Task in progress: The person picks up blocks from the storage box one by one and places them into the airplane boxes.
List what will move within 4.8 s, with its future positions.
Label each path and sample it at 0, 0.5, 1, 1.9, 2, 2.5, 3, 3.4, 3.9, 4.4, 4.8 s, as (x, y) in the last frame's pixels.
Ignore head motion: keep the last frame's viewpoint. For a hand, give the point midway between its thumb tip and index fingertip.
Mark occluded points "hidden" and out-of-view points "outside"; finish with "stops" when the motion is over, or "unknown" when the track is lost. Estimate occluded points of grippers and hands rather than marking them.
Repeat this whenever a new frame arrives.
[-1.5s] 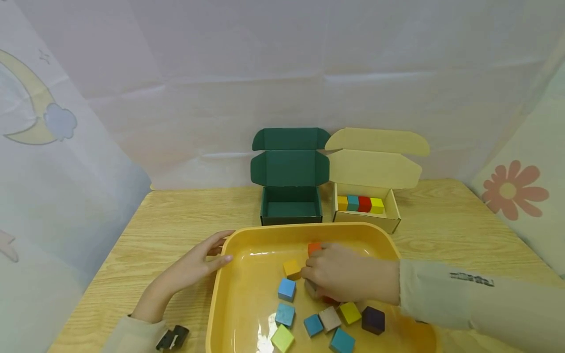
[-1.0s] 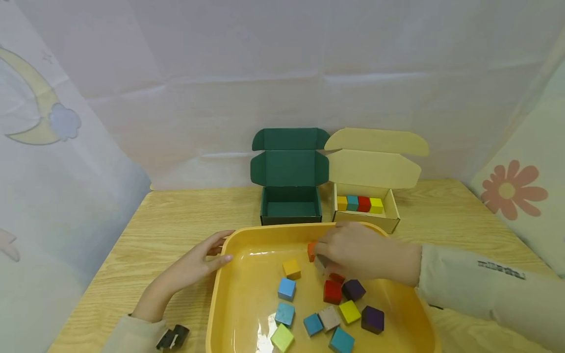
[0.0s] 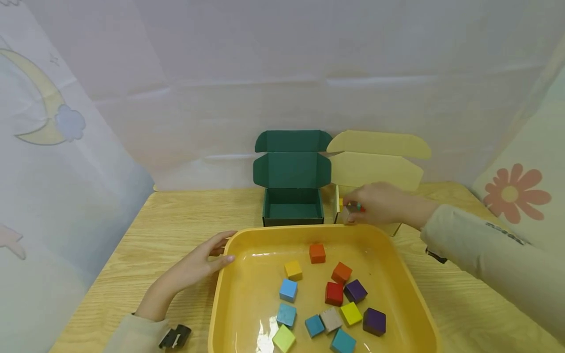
gray-beige wooden block: (348, 215) (353, 202) (350, 206) (345, 209) stops
right hand: (354, 216) (358, 205) (353, 205) (348, 207) (348, 207) (352, 200) (344, 210) (330, 226) (319, 239) (316, 250) (321, 256)

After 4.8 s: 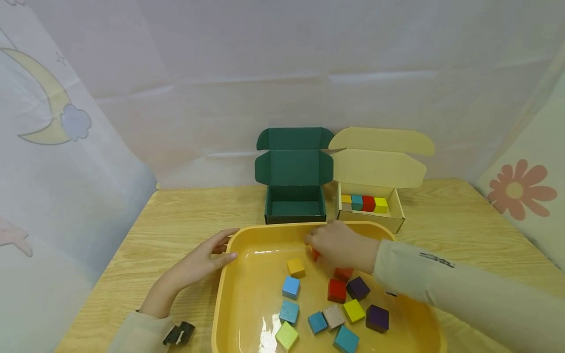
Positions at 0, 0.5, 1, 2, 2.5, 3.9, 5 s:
orange block: (315, 253) (315, 258) (316, 261) (343, 231) (358, 204) stops
right hand: (323, 253) (325, 256) (326, 258) (348, 235) (364, 208) (361, 208) (363, 201)

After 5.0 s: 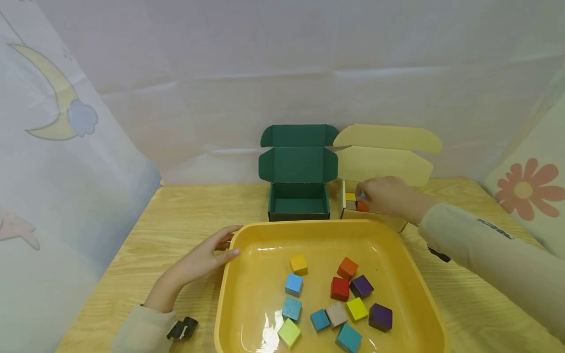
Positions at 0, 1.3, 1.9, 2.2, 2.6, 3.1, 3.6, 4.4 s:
red block: (340, 288) (340, 288) (340, 288) (337, 292) (337, 293) (339, 284) (348, 255) (374, 208)
right hand: (367, 200) (345, 263) (339, 290) (342, 300) (343, 301) (345, 291) (353, 263) (377, 215)

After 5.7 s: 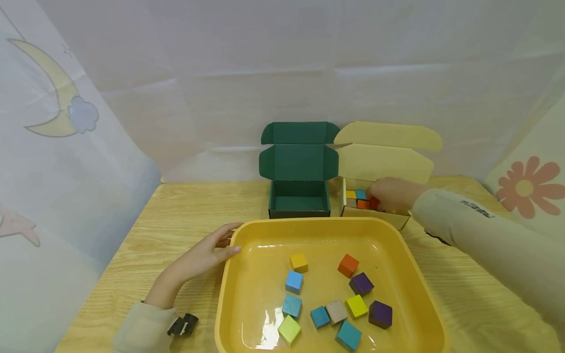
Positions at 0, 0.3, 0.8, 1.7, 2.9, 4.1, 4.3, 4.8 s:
right hand: (381, 209) (378, 207) (380, 206) (367, 203) (349, 262) (352, 272) stops

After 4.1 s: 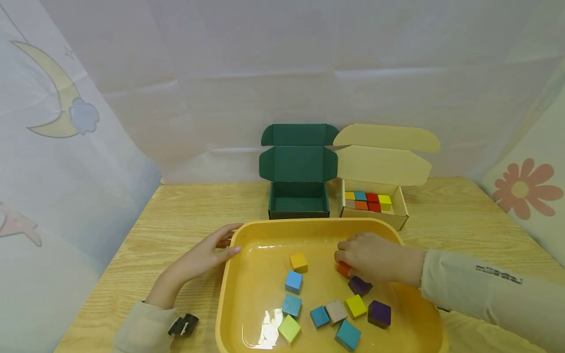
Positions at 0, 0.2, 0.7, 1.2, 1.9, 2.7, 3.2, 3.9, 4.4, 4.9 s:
orange block: (344, 268) (344, 268) (344, 268) (345, 261) (363, 228) (384, 200) (387, 202) (387, 203) hidden hidden
right hand: (351, 272) (351, 272) (351, 272) (352, 265) (370, 233) (386, 203) stops

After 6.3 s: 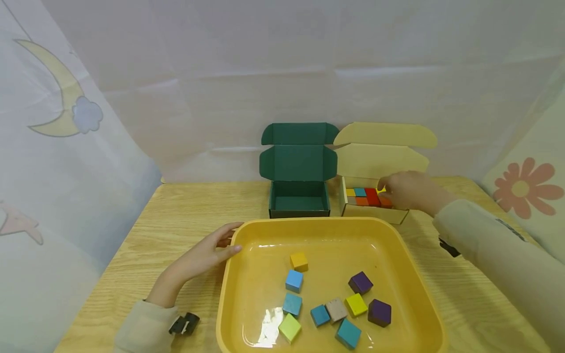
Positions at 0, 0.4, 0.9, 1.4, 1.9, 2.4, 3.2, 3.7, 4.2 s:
right hand: (386, 195) (382, 201) (377, 212) (366, 235) (359, 259) (359, 281) (364, 296) stops

